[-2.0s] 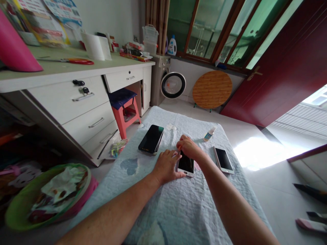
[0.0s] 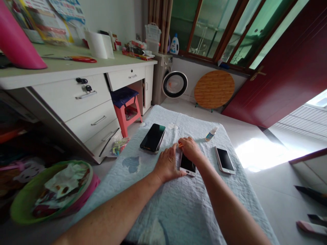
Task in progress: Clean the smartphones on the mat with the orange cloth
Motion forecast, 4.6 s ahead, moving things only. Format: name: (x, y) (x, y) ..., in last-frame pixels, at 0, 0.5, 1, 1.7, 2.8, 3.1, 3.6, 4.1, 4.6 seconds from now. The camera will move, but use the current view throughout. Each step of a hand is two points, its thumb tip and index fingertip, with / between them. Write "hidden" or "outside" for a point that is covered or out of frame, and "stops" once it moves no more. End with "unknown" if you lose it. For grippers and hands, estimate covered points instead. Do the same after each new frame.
rose gold smartphone with white front: (188, 161) (188, 161) (190, 157) (189, 159) (190, 158) (185, 154) (183, 154) (184, 150) (185, 157)
orange cloth: (180, 145) (180, 156) (180, 163) (192, 158) (200, 158) (197, 157) stops
left hand: (185, 174)/(178, 144) (185, 174)/(178, 144) (181, 170)/(177, 143) (189, 177)/(186, 157) (190, 177)/(187, 155) (190, 169)/(187, 156) (186, 170)/(188, 152) (183, 160)/(185, 146) (186, 164)/(183, 149)
right hand: (180, 144)/(179, 145) (181, 157)/(176, 154) (182, 168)/(174, 162) (193, 160)/(189, 157) (200, 155)/(199, 154) (195, 154)/(194, 151) (197, 154)/(193, 151) (197, 155)/(195, 152) (193, 155)/(194, 153)

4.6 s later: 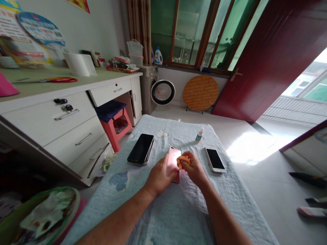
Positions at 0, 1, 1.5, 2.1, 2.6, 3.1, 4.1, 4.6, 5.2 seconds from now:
orange cloth: (183, 161) (181, 162) (179, 164) (177, 167) (183, 163) (182, 170) (183, 175) (171, 176) (179, 178)
left hand: (176, 171)/(172, 156) (179, 186)/(175, 157) (180, 187)/(174, 156) (179, 181)/(175, 154) (179, 182)/(175, 156) (179, 182)/(176, 158) (176, 184)/(176, 162) (174, 184)/(177, 164) (172, 186)/(175, 162)
right hand: (181, 161)/(182, 158) (181, 162)/(178, 160) (177, 165)/(175, 166) (174, 169)/(172, 170) (183, 164)/(179, 162) (182, 172)/(177, 172) (186, 179)/(178, 180) (170, 178)/(166, 180) (180, 181)/(175, 182)

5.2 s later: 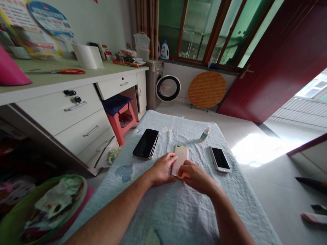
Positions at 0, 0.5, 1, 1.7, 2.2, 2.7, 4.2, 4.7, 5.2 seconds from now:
orange cloth: (183, 175) (176, 174) (181, 174) (187, 172) (185, 166) (186, 160) (185, 162) (186, 156) (187, 148)
right hand: (184, 178)/(179, 179) (175, 177)/(171, 177) (181, 177)/(177, 178) (189, 175)/(184, 175) (185, 170)/(181, 170) (184, 160)/(181, 159) (183, 163)/(181, 161) (185, 156)/(183, 154) (186, 148)/(184, 148)

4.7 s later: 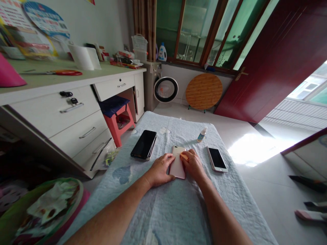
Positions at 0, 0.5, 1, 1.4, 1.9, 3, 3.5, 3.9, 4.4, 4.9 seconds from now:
orange cloth: (184, 157) (184, 149) (175, 147) (175, 147) (177, 146) (187, 148) (188, 158) (180, 161) (183, 154) (177, 159)
right hand: (182, 157)/(180, 155) (184, 149)/(182, 149) (176, 146)/(174, 146) (177, 147)/(174, 147) (177, 146)/(175, 147) (187, 148)/(187, 151) (188, 158)/(187, 162) (179, 162)/(177, 163) (181, 154)/(180, 153) (175, 159)/(173, 160)

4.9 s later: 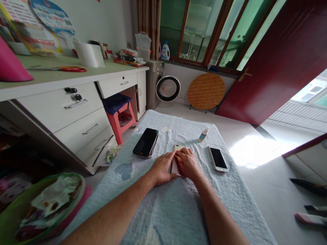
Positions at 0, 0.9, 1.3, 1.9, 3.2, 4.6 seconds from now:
orange cloth: (179, 158) (179, 156) (181, 157) (182, 157) (175, 148) (172, 171)
right hand: (177, 158)/(174, 158) (177, 157)/(173, 155) (182, 158)/(177, 157) (182, 158)/(178, 155) (176, 148)/(173, 148) (172, 171)/(170, 176)

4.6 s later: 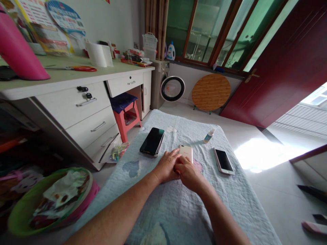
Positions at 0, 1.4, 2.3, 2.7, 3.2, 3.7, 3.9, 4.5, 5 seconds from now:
orange cloth: (177, 171) (185, 178) (186, 162) (191, 152) (195, 157) (195, 166) (195, 169) (194, 165) (192, 172)
right hand: (177, 171)/(175, 176) (187, 179)/(180, 183) (186, 165)/(184, 165) (191, 154)/(189, 153) (194, 158)/(192, 157) (196, 167)/(195, 172) (196, 172)/(199, 177) (192, 167)/(187, 167) (194, 175)/(188, 176)

